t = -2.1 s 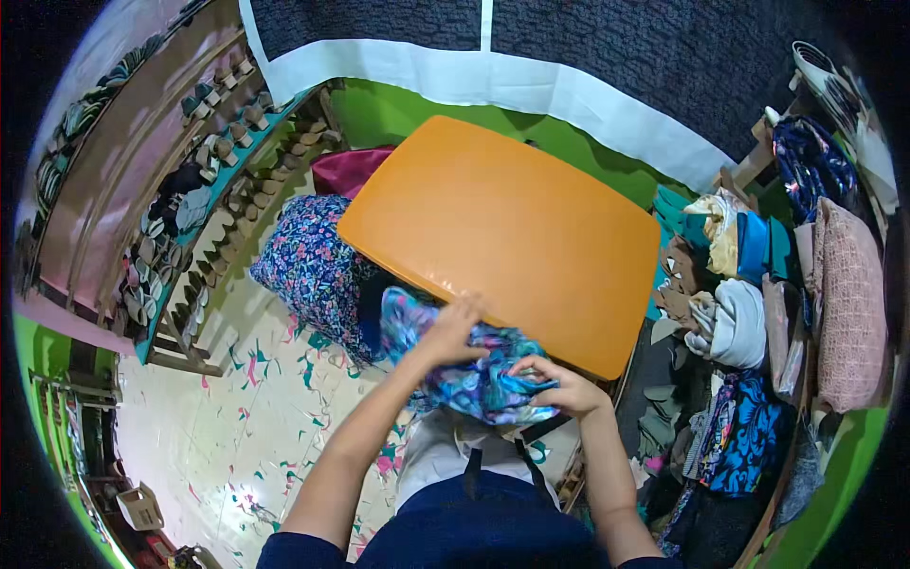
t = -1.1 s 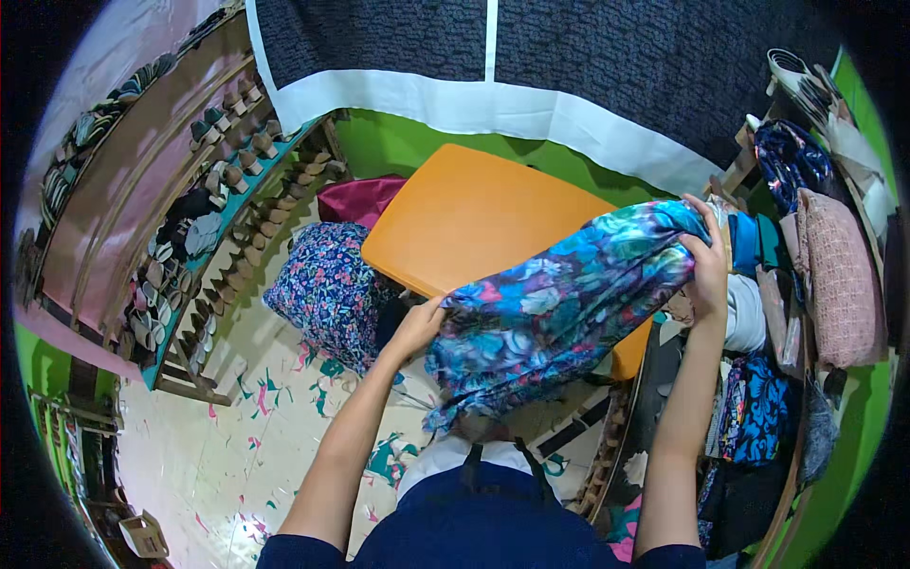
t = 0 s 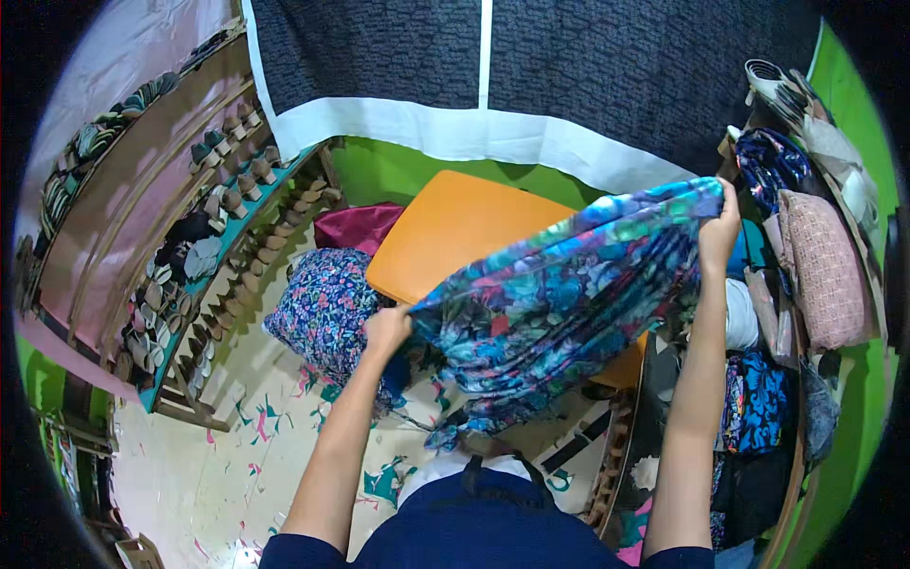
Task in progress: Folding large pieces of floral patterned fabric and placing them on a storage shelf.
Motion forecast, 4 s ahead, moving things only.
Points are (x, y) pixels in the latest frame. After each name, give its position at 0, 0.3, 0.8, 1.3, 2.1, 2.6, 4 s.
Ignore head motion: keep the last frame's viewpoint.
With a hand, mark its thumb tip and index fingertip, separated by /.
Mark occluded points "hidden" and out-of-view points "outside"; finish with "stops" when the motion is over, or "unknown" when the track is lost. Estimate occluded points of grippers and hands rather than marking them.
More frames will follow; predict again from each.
blue and purple floral fabric: (555, 306) (526, 313) (549, 227) (574, 198) (547, 259) (498, 234) (507, 258)
left hand: (406, 318)/(408, 310) (353, 237)/(360, 225) (432, 120)/(438, 102) (504, 79)/(505, 71) (439, 246)/(429, 234) (424, 136)/(418, 122) (441, 221)/(435, 219)
right hand: (714, 196)/(718, 180) (711, 246)/(711, 220) (721, 214)/(722, 197) (700, 191)/(702, 179) (575, 280)/(588, 271) (547, 268)/(555, 255) (557, 250)/(561, 247)

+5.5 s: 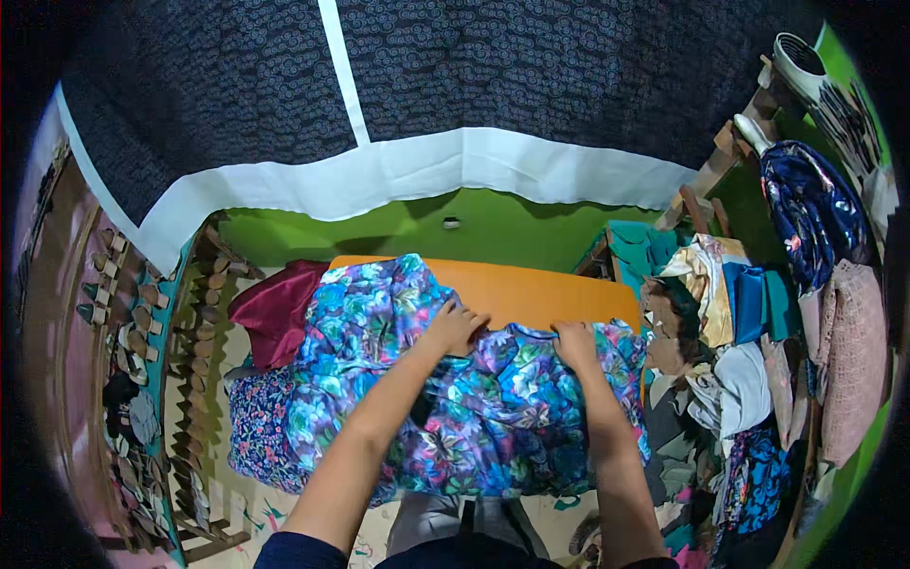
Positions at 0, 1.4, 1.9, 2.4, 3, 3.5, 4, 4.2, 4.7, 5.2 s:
blue and purple floral fabric: (469, 395) outside outside outside outside outside outside outside outside outside
left hand: (472, 343)/(484, 314) outside outside outside outside outside outside outside outside unknown
right hand: (557, 338)/(556, 324) outside outside (679, 560)/(671, 554) (709, 509)/(711, 503) outside outside outside outside outside

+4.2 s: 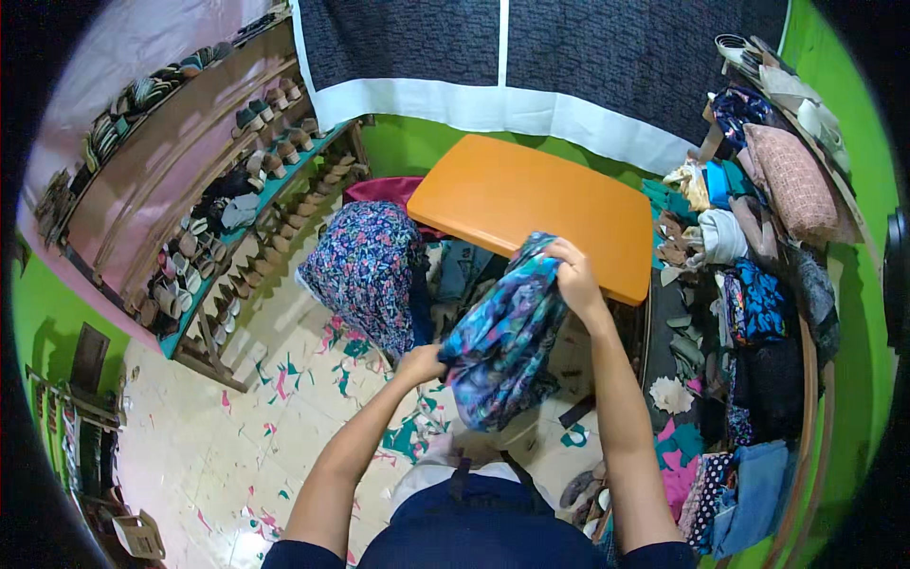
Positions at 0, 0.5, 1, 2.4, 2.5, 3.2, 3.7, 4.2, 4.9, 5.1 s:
blue and purple floral fabric: (505, 334) (467, 303) (466, 290) (580, 348) (576, 351) (544, 262) (560, 159) (559, 195) (562, 193) (553, 216)
left hand: (442, 361)/(444, 349) (360, 199)/(373, 188) (449, 141)/(457, 129) (453, 370)/(457, 362) (448, 349)/(452, 341) (413, 204)/(413, 196) (468, 69)/(467, 66) (481, 96)/(480, 91) (488, 106)/(492, 97) (469, 158)/(473, 149)
right hand: (564, 267)/(545, 259) (551, 322)/(550, 301) (500, 341)/(512, 299) (734, 229)/(730, 222) (721, 242)/(727, 231) (692, 196)/(690, 186) (703, 131)/(704, 130) (653, 143)/(656, 137) (673, 179)/(679, 167) (684, 228)/(695, 217)

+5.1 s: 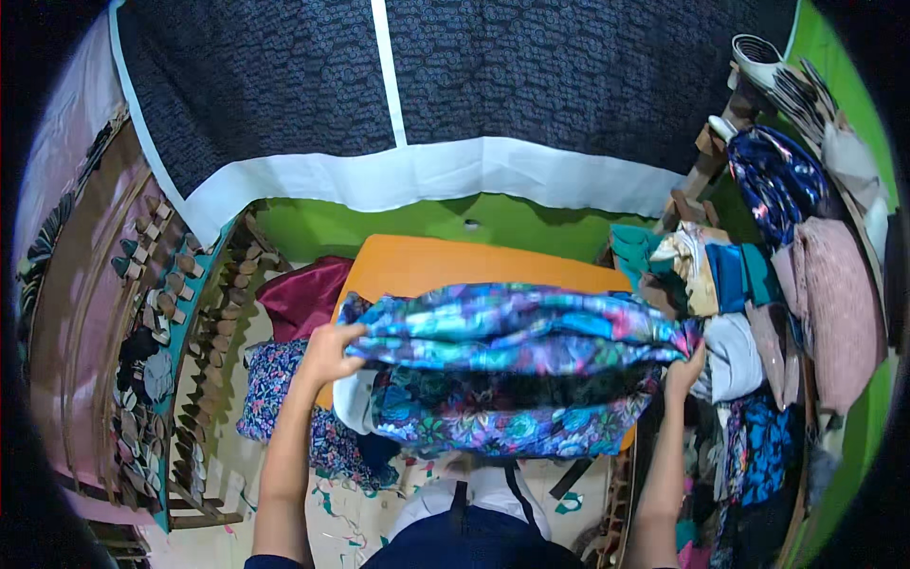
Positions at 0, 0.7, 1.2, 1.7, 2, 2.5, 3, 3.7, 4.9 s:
blue and purple floral fabric: (505, 367) (495, 403) (492, 414) (502, 353) (488, 358) (488, 358) (488, 358) (490, 354) (489, 385)
left hand: (365, 355)/(367, 331) (422, 402)/(406, 372) (404, 380)/(391, 382) (457, 268)/(447, 248) (479, 331)/(473, 306) (468, 381)/(465, 355) (386, 403)/(374, 378) (467, 494)/(452, 470) (499, 550)/(497, 534)
right hand: (683, 350)/(698, 331) (594, 410)/(602, 416) (598, 357)/(615, 350) (608, 276)/(631, 263) (537, 316)/(541, 299) (500, 387)/(496, 364) (586, 420)/(608, 407) (553, 460)/(556, 451) (506, 509)/(492, 511)

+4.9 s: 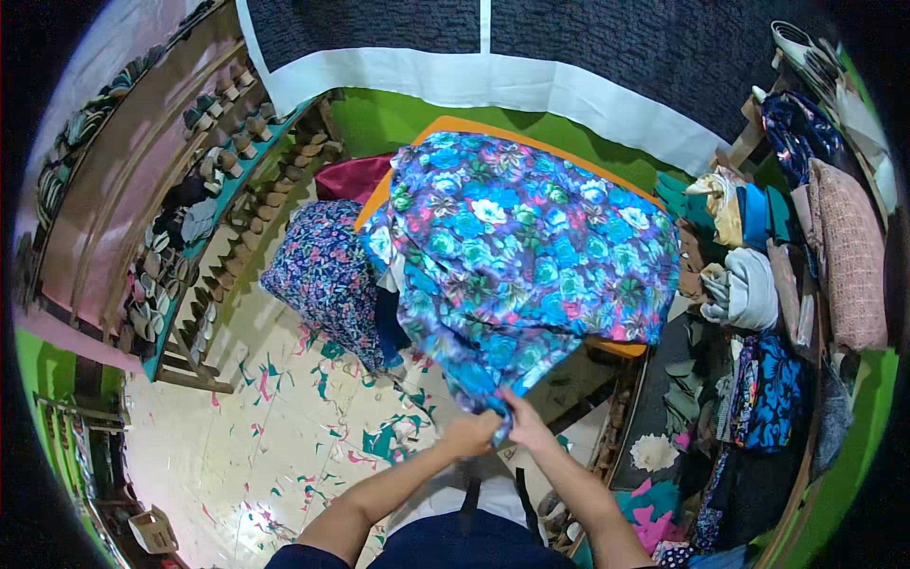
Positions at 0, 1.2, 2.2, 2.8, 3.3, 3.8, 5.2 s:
blue and purple floral fabric: (519, 263) (533, 248) (530, 238) (535, 229) (532, 253) (522, 251) (523, 247)
left hand: (483, 439)/(487, 417) (389, 322)/(389, 313) (503, 224)/(511, 191) (503, 333)/(497, 313) (468, 332)/(465, 317) (458, 274)/(453, 281) (437, 182)/(429, 170)
right hand: (504, 390)/(489, 391) (659, 319)/(647, 310) (598, 261)/(617, 258) (616, 289)/(600, 283) (581, 409)/(592, 404) (589, 345)/(591, 342) (561, 203)/(565, 192)

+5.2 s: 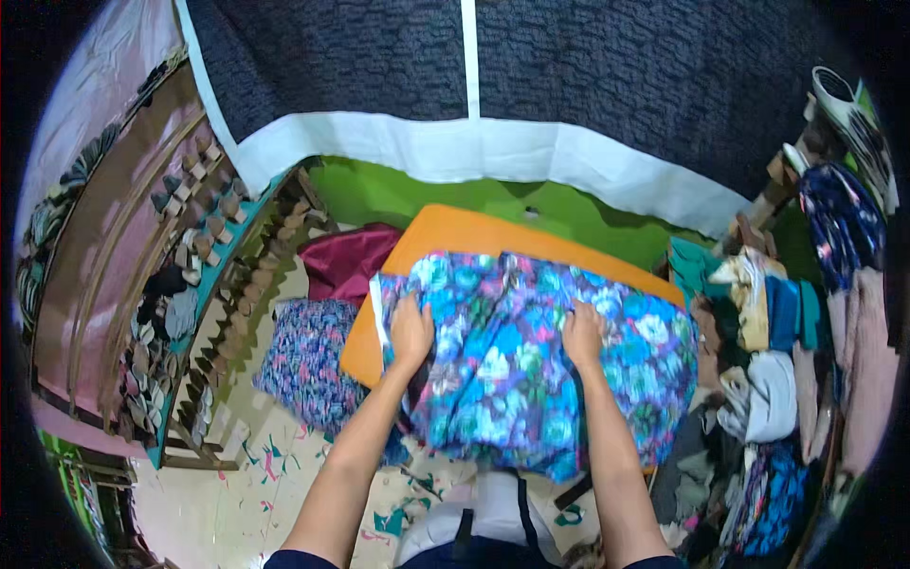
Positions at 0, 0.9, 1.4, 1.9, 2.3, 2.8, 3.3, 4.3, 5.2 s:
blue and purple floral fabric: (526, 363) (526, 345) (526, 345) (526, 345) (516, 348) (530, 376) (521, 374) (533, 331) (537, 331)
left hand: (425, 308)/(414, 292) (465, 257)/(458, 235) (483, 453)/(490, 426) (405, 442)/(372, 417) (428, 421)/(424, 407) (433, 499)/(434, 491) (400, 450)/(432, 456) (482, 296)/(463, 311) (466, 329)/(462, 304)
right hand: (567, 316)/(572, 302) (575, 281)/(585, 262) (553, 412)/(559, 390) (572, 471)/(569, 466) (552, 417)/(546, 416) (525, 474)/(515, 470) (563, 462)/(545, 457) (625, 338)/(621, 339) (634, 344)/(643, 327)

